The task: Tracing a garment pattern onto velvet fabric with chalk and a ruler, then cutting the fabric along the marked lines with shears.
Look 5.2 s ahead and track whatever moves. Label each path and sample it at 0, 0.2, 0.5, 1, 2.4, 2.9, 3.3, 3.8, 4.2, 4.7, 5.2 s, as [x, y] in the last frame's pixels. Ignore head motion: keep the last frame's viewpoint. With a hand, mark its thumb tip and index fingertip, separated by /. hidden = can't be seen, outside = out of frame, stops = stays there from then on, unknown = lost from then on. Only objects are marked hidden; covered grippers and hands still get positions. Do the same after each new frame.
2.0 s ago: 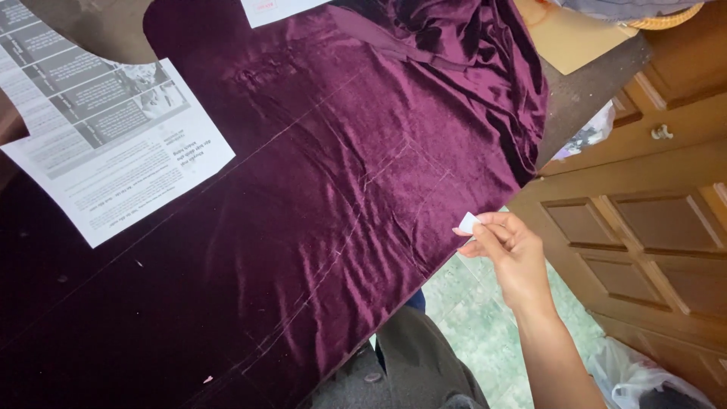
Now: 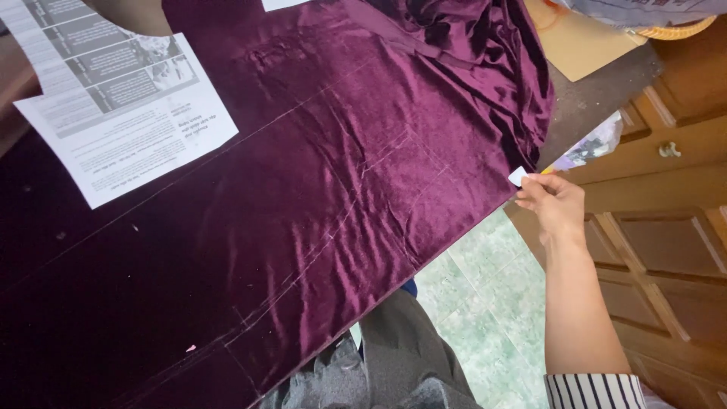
white tailor's chalk: [517, 176] [519, 175] [515, 180] [514, 181] [489, 195] [464, 226] [446, 251] [433, 262] [431, 265] [437, 272] [430, 259]
long yellow ruler: hidden hidden [20, 304] [317, 239] [290, 349] [279, 358] [284, 362] [287, 361] [286, 360] [281, 353] [272, 340]
right hand: [525, 180]/[528, 176] [526, 180]/[529, 176] [520, 185]/[522, 180] [520, 186]/[519, 183] [496, 196]/[494, 200] [470, 228]/[474, 226] [451, 257]/[452, 251] [440, 264]/[436, 261] [441, 270]/[434, 266] [447, 277]/[440, 276] [438, 264]/[433, 257]

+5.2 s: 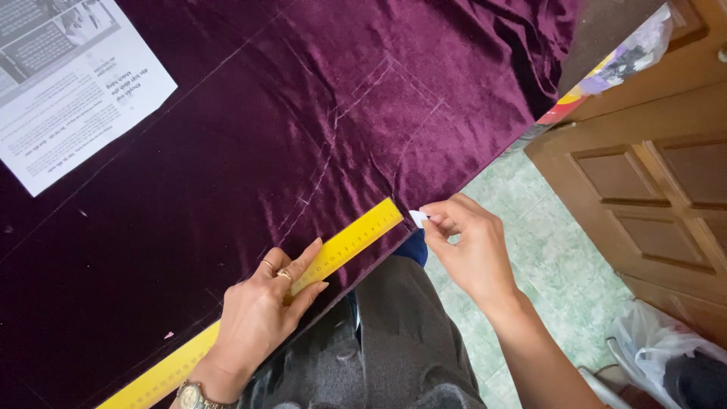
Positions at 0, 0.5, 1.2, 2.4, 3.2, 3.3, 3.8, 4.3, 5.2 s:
white tailor's chalk: [418, 218] [412, 218] [415, 216] [429, 207] [414, 208] [413, 209] [405, 209] [423, 201] [410, 198]
long yellow ruler: [236, 326] [237, 324] [233, 324] [196, 278] [199, 272] [200, 272] [195, 275] [171, 191] [184, 197]
left hand: [323, 287]/[314, 240] [324, 286]/[315, 239] [323, 284]/[315, 239] [297, 241]/[296, 219] [303, 238]/[304, 220] [302, 238]/[304, 220] [301, 238]/[308, 208] [288, 179]/[290, 169] [290, 190]/[289, 180]
right hand: [428, 224]/[420, 216] [423, 223]/[414, 214] [426, 221]/[417, 213] [442, 213]/[437, 199] [422, 216]/[421, 206] [420, 215]/[419, 205] [415, 218]/[408, 206] [430, 212]/[431, 200] [414, 206]/[414, 195]

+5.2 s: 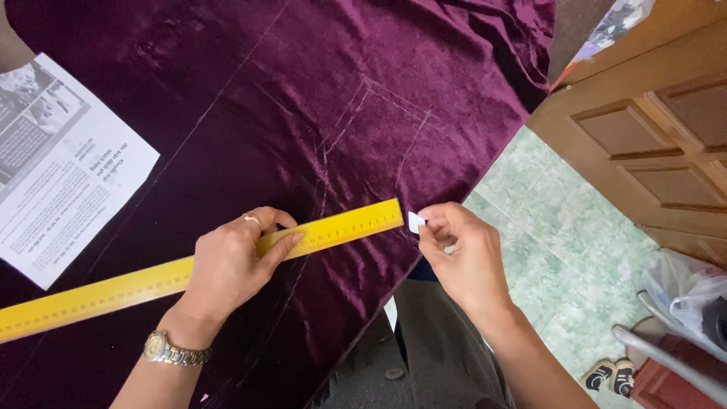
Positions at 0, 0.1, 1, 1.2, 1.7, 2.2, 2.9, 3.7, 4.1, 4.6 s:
white tailor's chalk: [416, 223] [415, 224] [425, 221] [419, 216] [412, 212] [405, 211] [405, 150] [429, 183] [416, 191] [413, 190]
long yellow ruler: [191, 273] [191, 273] [169, 233] [172, 210] [177, 207] [177, 208] [183, 162] [162, 98] [171, 108] [168, 138]
left hand: [294, 239]/[291, 228] [295, 237]/[291, 227] [277, 206]/[270, 198] [289, 196]/[284, 189] [292, 196]/[287, 189] [292, 199]/[287, 193] [319, 176]/[310, 172] [353, 168]/[350, 153] [356, 164]/[357, 155] [352, 170]/[343, 159]
right hand: [422, 230]/[419, 219] [422, 232]/[417, 218] [435, 228]/[432, 216] [428, 223]/[424, 213] [420, 220]/[417, 207] [413, 216]/[409, 206] [416, 158]/[415, 146] [436, 194]/[438, 188] [422, 201]/[423, 190] [419, 200]/[420, 188]

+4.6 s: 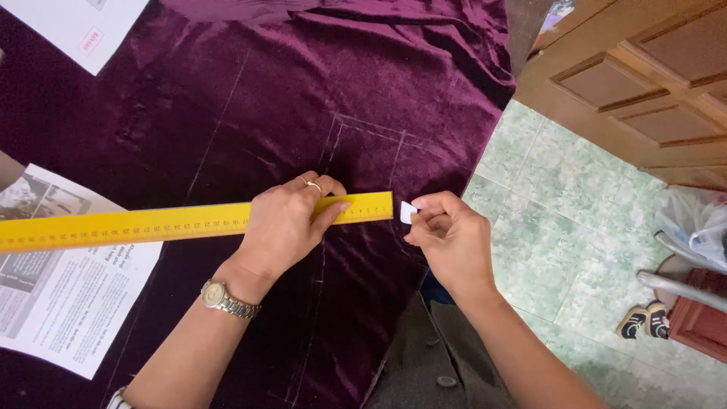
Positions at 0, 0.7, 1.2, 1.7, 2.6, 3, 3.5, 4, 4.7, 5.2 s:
white tailor's chalk: [408, 212] [403, 218] [397, 218] [416, 206] [398, 204] [409, 209] [404, 187] [401, 188] [414, 174] [406, 171]
long yellow ruler: [170, 224] [174, 226] [172, 228] [169, 175] [169, 179] [162, 158] [172, 136] [175, 136] [166, 101] [173, 103]
left hand: [346, 207]/[336, 198] [345, 208]/[339, 199] [342, 209]/[339, 200] [344, 184]/[338, 175] [345, 187]/[339, 179] [340, 165]/[334, 156] [349, 168]/[340, 158] [351, 167]/[340, 159] [353, 140]/[338, 134] [353, 147]/[347, 138]
right hand: [416, 221]/[414, 209] [410, 223]/[409, 212] [403, 225]/[402, 214] [424, 212]/[424, 199] [402, 211]/[401, 200] [416, 216]/[410, 203] [411, 192]/[407, 181] [408, 195]/[404, 183] [423, 182]/[418, 170] [414, 179]/[411, 166]

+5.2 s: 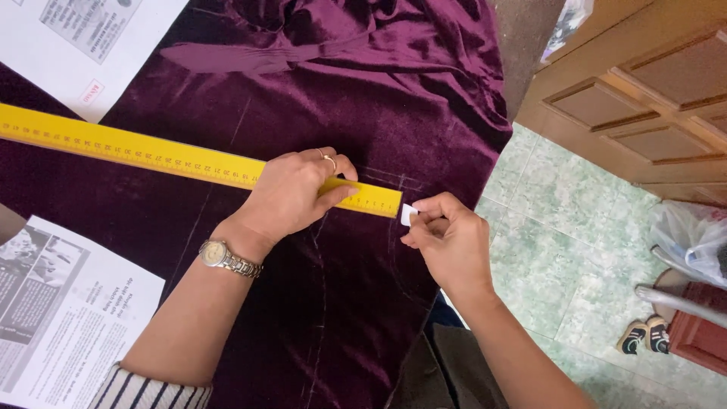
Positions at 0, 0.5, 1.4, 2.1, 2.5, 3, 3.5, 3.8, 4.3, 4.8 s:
white tailor's chalk: [408, 215] [406, 214] [418, 198] [413, 195] [405, 216] [426, 186] [419, 185] [415, 182] [457, 203] [316, 256]
long yellow ruler: [176, 158] [180, 159] [189, 122] [194, 122] [192, 118] [199, 101] [201, 102] [200, 102] [107, 167] outside
left hand: [355, 193]/[349, 184] [358, 193]/[344, 184] [363, 176]/[351, 164] [365, 172]/[349, 166] [364, 168]/[355, 158] [369, 153]/[358, 148] [370, 156]/[353, 149] [372, 156]/[354, 151] [353, 146]/[344, 138] [317, 368]/[283, 342]
right hand: [416, 224]/[412, 210] [415, 223]/[410, 209] [426, 203]/[423, 194] [420, 202]/[419, 192] [410, 219]/[410, 209] [436, 188]/[433, 180] [427, 190]/[424, 181] [423, 187]/[421, 178] [470, 209]/[466, 191] [320, 280]/[325, 272]

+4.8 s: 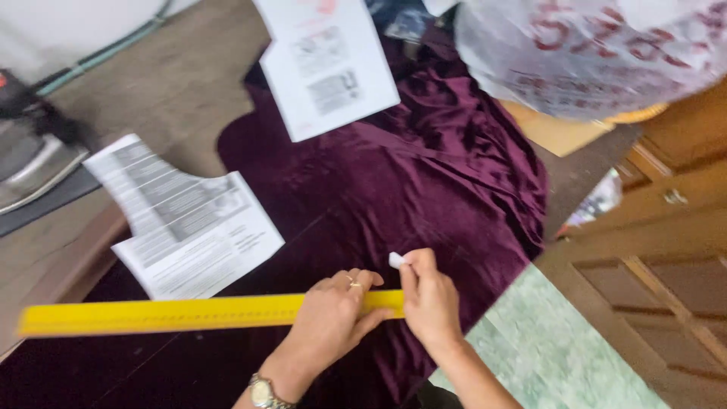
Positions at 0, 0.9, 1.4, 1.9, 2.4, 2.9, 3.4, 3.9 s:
white tailor's chalk: [396, 260] [337, 170] stops
long yellow ruler: [216, 312] [149, 260] [150, 294] stops
left hand: [388, 313]/[377, 286] [177, 261]/[156, 233] [355, 306]/[341, 286] [430, 351]/[396, 333] [437, 355]/[400, 339] [439, 356]/[403, 339] [464, 342]/[425, 321] [470, 349]/[427, 323]
right hand: [404, 267]/[408, 265] [482, 173]/[482, 166] [576, 205]/[561, 205] [573, 242]/[555, 243] [550, 268]/[534, 263] [556, 260]/[545, 253] [517, 269]/[501, 245] [521, 263]/[507, 238]

